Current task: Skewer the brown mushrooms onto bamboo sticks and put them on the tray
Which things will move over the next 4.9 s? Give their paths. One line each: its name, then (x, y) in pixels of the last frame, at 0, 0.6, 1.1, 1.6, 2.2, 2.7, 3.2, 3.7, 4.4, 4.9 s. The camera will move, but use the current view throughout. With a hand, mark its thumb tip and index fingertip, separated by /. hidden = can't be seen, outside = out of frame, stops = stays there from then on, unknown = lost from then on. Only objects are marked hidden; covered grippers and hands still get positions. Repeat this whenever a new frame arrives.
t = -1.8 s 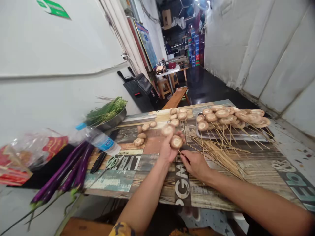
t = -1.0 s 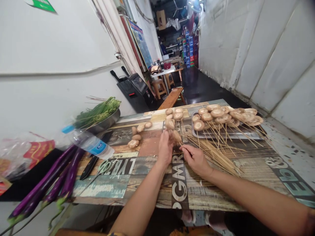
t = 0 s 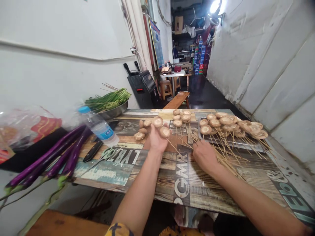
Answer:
bamboo skewer with two mushrooms: (162, 128) (165, 127) (170, 131) (170, 135) (172, 135) (175, 131) (167, 131) (170, 132) (172, 133) (172, 133)
bamboo stick: hidden (197, 157) (198, 159) (200, 166) (200, 166) (199, 167) (211, 163) (199, 176) stops
left hand: (152, 124)/(161, 122) (157, 123)/(164, 121) (162, 122)/(164, 119) (162, 124)/(164, 122) (164, 125)/(166, 123) (164, 126)/(176, 124) (161, 126)/(169, 126) (164, 129)/(172, 127) stops
right hand: (196, 149)/(195, 151) (189, 146)/(185, 141) (188, 148)/(182, 145) (187, 150)/(181, 148) (187, 149)/(182, 150) (187, 146)/(182, 147) (198, 138)/(197, 125) (185, 154)/(180, 156) stops

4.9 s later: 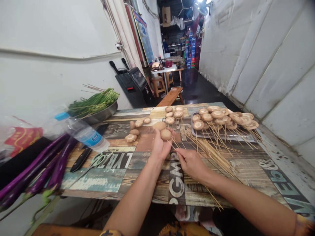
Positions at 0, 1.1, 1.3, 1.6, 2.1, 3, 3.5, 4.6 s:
bamboo skewer with two mushrooms: (164, 132) (168, 133) (170, 133) (165, 131) (165, 132) (161, 138) stops
left hand: (157, 128)/(165, 127) (162, 130)/(170, 129) (164, 131)/(172, 129) (157, 129)/(166, 126) (159, 130)/(166, 128) (145, 126)/(158, 125) (146, 126)/(160, 126) (148, 128)/(159, 126)

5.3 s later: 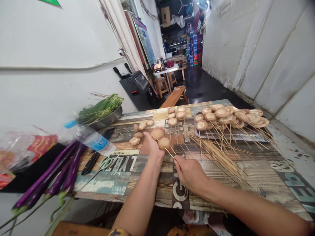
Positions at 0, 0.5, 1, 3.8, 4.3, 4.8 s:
bamboo skewer with two mushrooms: (161, 140) (168, 141) (167, 142) (162, 121) stops
large brown mushroom: (135, 141) (135, 141) (135, 141) (135, 141) (133, 140) (156, 135)
small brown mushroom: (138, 135) (138, 135) (138, 135) (138, 135) (138, 135) (147, 136)
bamboo stick: (188, 176) (191, 178) (191, 180) (167, 136) stops
left hand: (146, 131)/(158, 126) (151, 131)/(165, 127) unknown

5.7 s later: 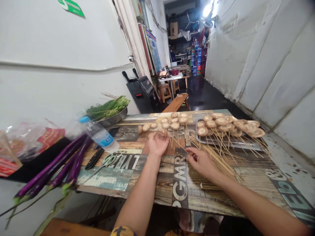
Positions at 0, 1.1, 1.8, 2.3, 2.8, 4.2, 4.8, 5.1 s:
large brown mushroom: (161, 134) (165, 135) (165, 136) (167, 136) (170, 137) (176, 142) (170, 146) (171, 147)
small brown mushroom: (152, 135) (153, 136) (153, 136) (153, 136) (153, 136) (152, 136) (161, 135) (166, 134)
left hand: (158, 131)/(160, 130) (162, 131)/(166, 130) (163, 131)/(166, 129) (165, 132)/(168, 130) (169, 133)/(172, 131) (152, 136)/(147, 130) unknown
right hand: (189, 156)/(184, 151) (188, 157)/(181, 152) (188, 157)/(182, 152) (189, 157)/(182, 153) (189, 155)/(182, 152) (187, 152)/(182, 153) (185, 156)/(180, 157) (185, 157)/(180, 160)

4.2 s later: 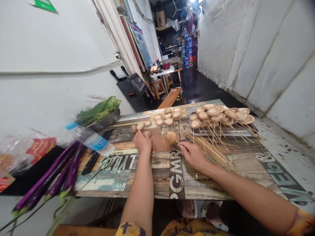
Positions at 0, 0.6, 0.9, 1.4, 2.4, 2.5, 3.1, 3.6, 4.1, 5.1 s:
large brown mushroom: (171, 137) (168, 141) (168, 143) (168, 143) (168, 141) (168, 141) (172, 138) (172, 142) (171, 145) (171, 137)
small brown mushroom: (147, 134) (154, 132) (159, 131) (159, 131) (163, 132) (164, 132) (166, 128) (164, 129) (164, 133) (166, 128)
right hand: (181, 146)/(176, 148) (179, 150)/(175, 152) (179, 151)/(174, 154) (179, 151)/(174, 155) (180, 149)/(175, 152) (180, 149)/(175, 152) (181, 147)/(177, 151) (180, 146)/(176, 150) (179, 149)/(175, 154) (181, 143)/(180, 149)

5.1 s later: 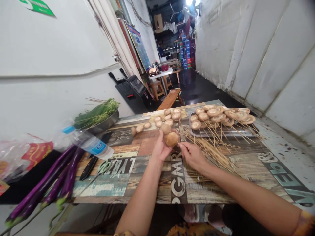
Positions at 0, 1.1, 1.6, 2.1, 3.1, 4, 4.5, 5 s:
large brown mushroom: (171, 139) (154, 137) (162, 137) (165, 137) (167, 137) (172, 138) (173, 138) (168, 143)
small brown mushroom: (166, 130) (149, 130) (157, 128) (160, 130) (161, 130) (165, 130) (166, 129) (161, 135)
bamboo stick: (181, 146) (168, 147) (174, 146) (177, 146) (178, 146) (182, 144) (182, 143) (178, 148)
bamboo stick: hidden (195, 159) (189, 166) (193, 169) (194, 169) (195, 172) (195, 168) (189, 169)
left hand: (160, 129)/(171, 128) (146, 130)/(153, 127) (155, 130)/(162, 127) (157, 131)/(165, 128) (159, 132)/(166, 129) (164, 132)/(171, 130) (159, 130)/(171, 129) (151, 131)/(161, 129)
right hand: (182, 144)/(181, 151) (190, 154)/(190, 154) (179, 157)/(175, 155) (180, 157)/(175, 157) (180, 156)/(177, 157) (181, 153)/(179, 154) (181, 149)/(179, 150) (178, 154)/(175, 155)

